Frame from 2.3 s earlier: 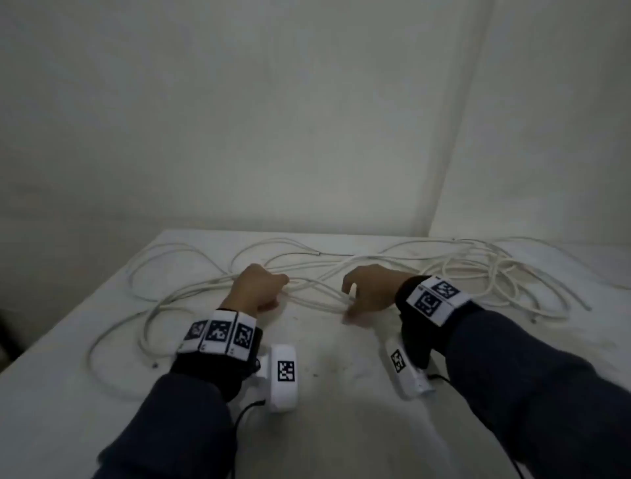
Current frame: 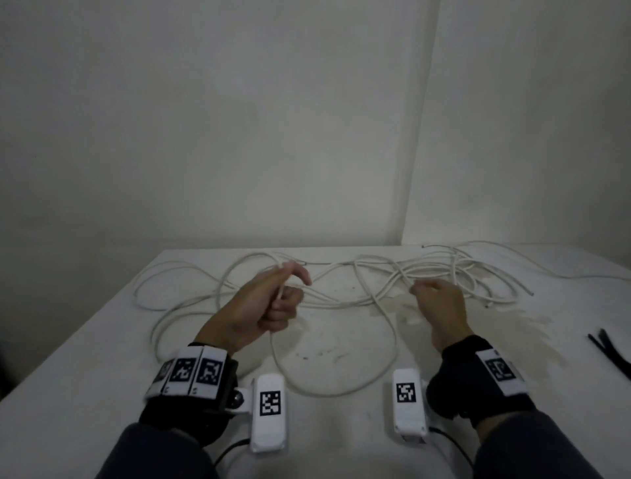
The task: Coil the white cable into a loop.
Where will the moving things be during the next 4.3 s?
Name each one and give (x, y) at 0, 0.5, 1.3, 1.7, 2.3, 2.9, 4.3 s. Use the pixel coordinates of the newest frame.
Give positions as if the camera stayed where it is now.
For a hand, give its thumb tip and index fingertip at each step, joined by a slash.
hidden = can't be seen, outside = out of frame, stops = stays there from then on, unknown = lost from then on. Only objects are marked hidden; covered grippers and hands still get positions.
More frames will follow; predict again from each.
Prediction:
white cable: (365, 286) (320, 260) (291, 280) (305, 176) (329, 228) (334, 240) (348, 262)
left hand: (293, 261)/(306, 282) (354, 312)/(351, 334) (243, 213)/(260, 206) (274, 208)/(299, 210) (276, 204)/(299, 207) (244, 249)/(233, 220) (306, 275)/(307, 272)
right hand: (407, 284)/(405, 284) (352, 278)/(345, 261) (339, 278)/(322, 263) (299, 227)/(305, 183) (330, 233)/(343, 203) (376, 256)/(365, 255) (382, 270)/(374, 263)

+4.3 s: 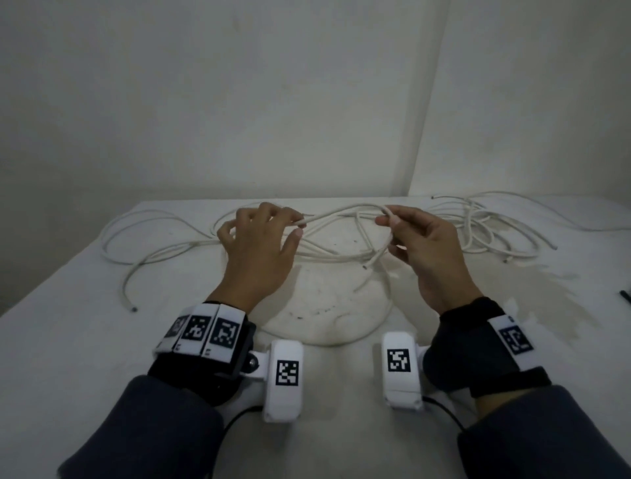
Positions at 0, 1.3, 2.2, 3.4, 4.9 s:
white cable: (350, 207) (327, 244) (323, 259) (340, 295) (341, 275)
left hand: (300, 224)/(301, 221) (287, 205)/(302, 208) (280, 216)/(288, 227) (340, 238)/(327, 245) (308, 231)/(306, 243)
right hand: (391, 217)/(382, 208) (316, 262)/(321, 265) (335, 294)/(335, 279) (344, 239)/(339, 253) (354, 235)/(348, 231)

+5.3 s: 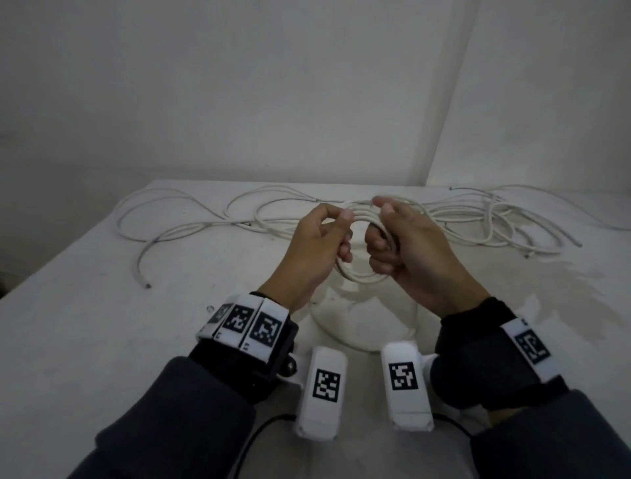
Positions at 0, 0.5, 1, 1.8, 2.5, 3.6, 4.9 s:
white cable: (361, 277) (363, 283) (356, 279) (353, 275) (296, 229) (354, 286) (346, 304)
left hand: (349, 209)/(351, 222) (367, 224)/(359, 225) (358, 212)/(352, 224) (335, 204)/(335, 226) (250, 196)/(268, 213) (344, 215)/(337, 240) (325, 188)/(343, 241)
right hand: (380, 206)/(365, 203) (369, 216)/(379, 242) (368, 208)/(369, 230) (363, 216)/(357, 217) (313, 299)/(322, 320) (360, 221)/(340, 216) (341, 226)/(325, 246)

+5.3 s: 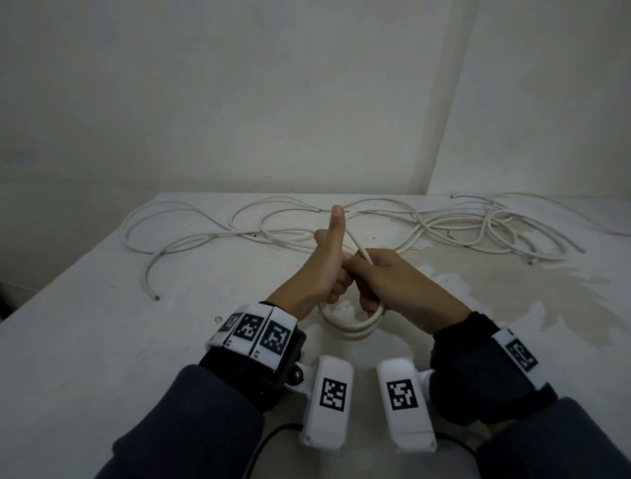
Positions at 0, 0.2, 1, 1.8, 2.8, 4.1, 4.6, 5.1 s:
white cable: (351, 324) (351, 322) (368, 287) (379, 274) (356, 256) (350, 303) (360, 290) (367, 285)
left hand: (341, 203)/(356, 255) (338, 201)/(362, 241) (355, 230)/(357, 255) (357, 211)/(368, 234) (318, 219)/(318, 236) (354, 230)/(363, 226) (370, 224)/(361, 250) (351, 210)/(374, 241)
right hand: (341, 250)/(350, 280) (339, 244)/(345, 274) (381, 233)/(383, 254) (393, 207)/(379, 224) (378, 240)/(382, 230) (345, 257)/(351, 278) (363, 235)/(368, 255) (370, 227)/(375, 228)

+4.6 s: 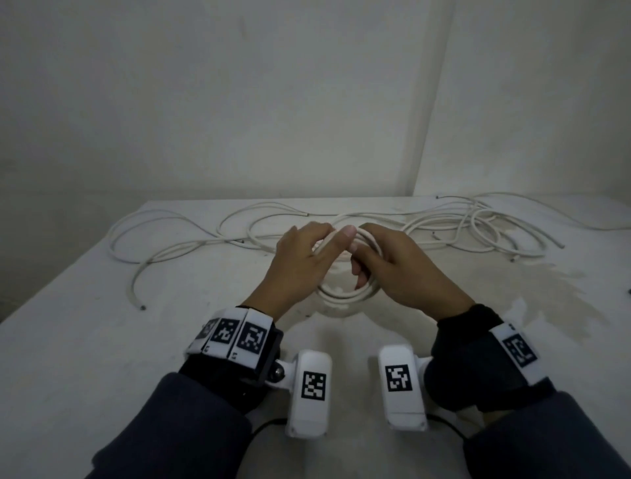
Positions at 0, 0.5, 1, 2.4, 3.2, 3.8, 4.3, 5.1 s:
white cable: (345, 293) (351, 288) (354, 288) (355, 279) (333, 308) (337, 301) (338, 296) (354, 273)
left hand: (352, 228)/(346, 253) (333, 214)/(356, 244) (340, 226)/(364, 248) (317, 234)/(326, 250) (326, 233)/(336, 209) (344, 221)/(346, 254) (320, 225)/(347, 255) (337, 239)/(355, 238)
right hand: (347, 239)/(352, 258) (353, 231)/(358, 231) (356, 231)/(351, 222) (364, 253)/(356, 227) (329, 248)/(341, 271) (334, 240)/(336, 253) (342, 234)/(342, 245) (373, 212)/(365, 207)

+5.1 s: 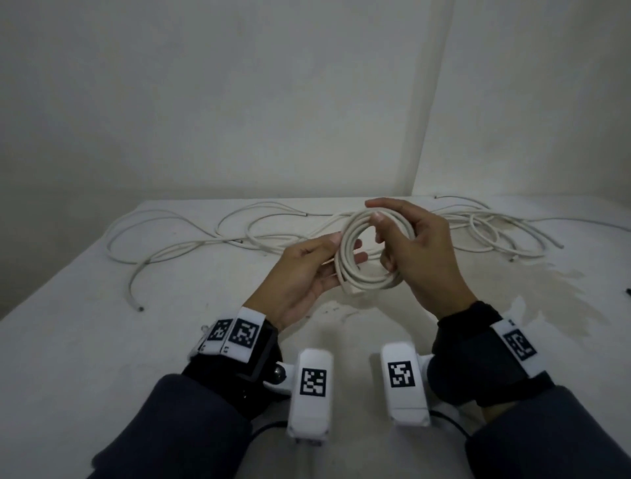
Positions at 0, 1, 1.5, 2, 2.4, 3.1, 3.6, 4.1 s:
white cable: (355, 273) (333, 246) (371, 265) (336, 255) (378, 286) (357, 305) (354, 300) (362, 277)
left hand: (338, 239)/(356, 238) (290, 216)/(310, 215) (320, 231)/(346, 237) (286, 229)/(310, 229) (338, 239)/(361, 253) (333, 246)/(340, 264) (340, 239)/(347, 253) (335, 222)/(355, 243)
right hand: (374, 212)/(366, 207) (376, 270)/(394, 263) (393, 222)/(411, 197) (392, 226)/(400, 196) (372, 232)/(374, 207) (353, 240)/(348, 242) (348, 243)/(360, 242) (372, 215)/(379, 215)

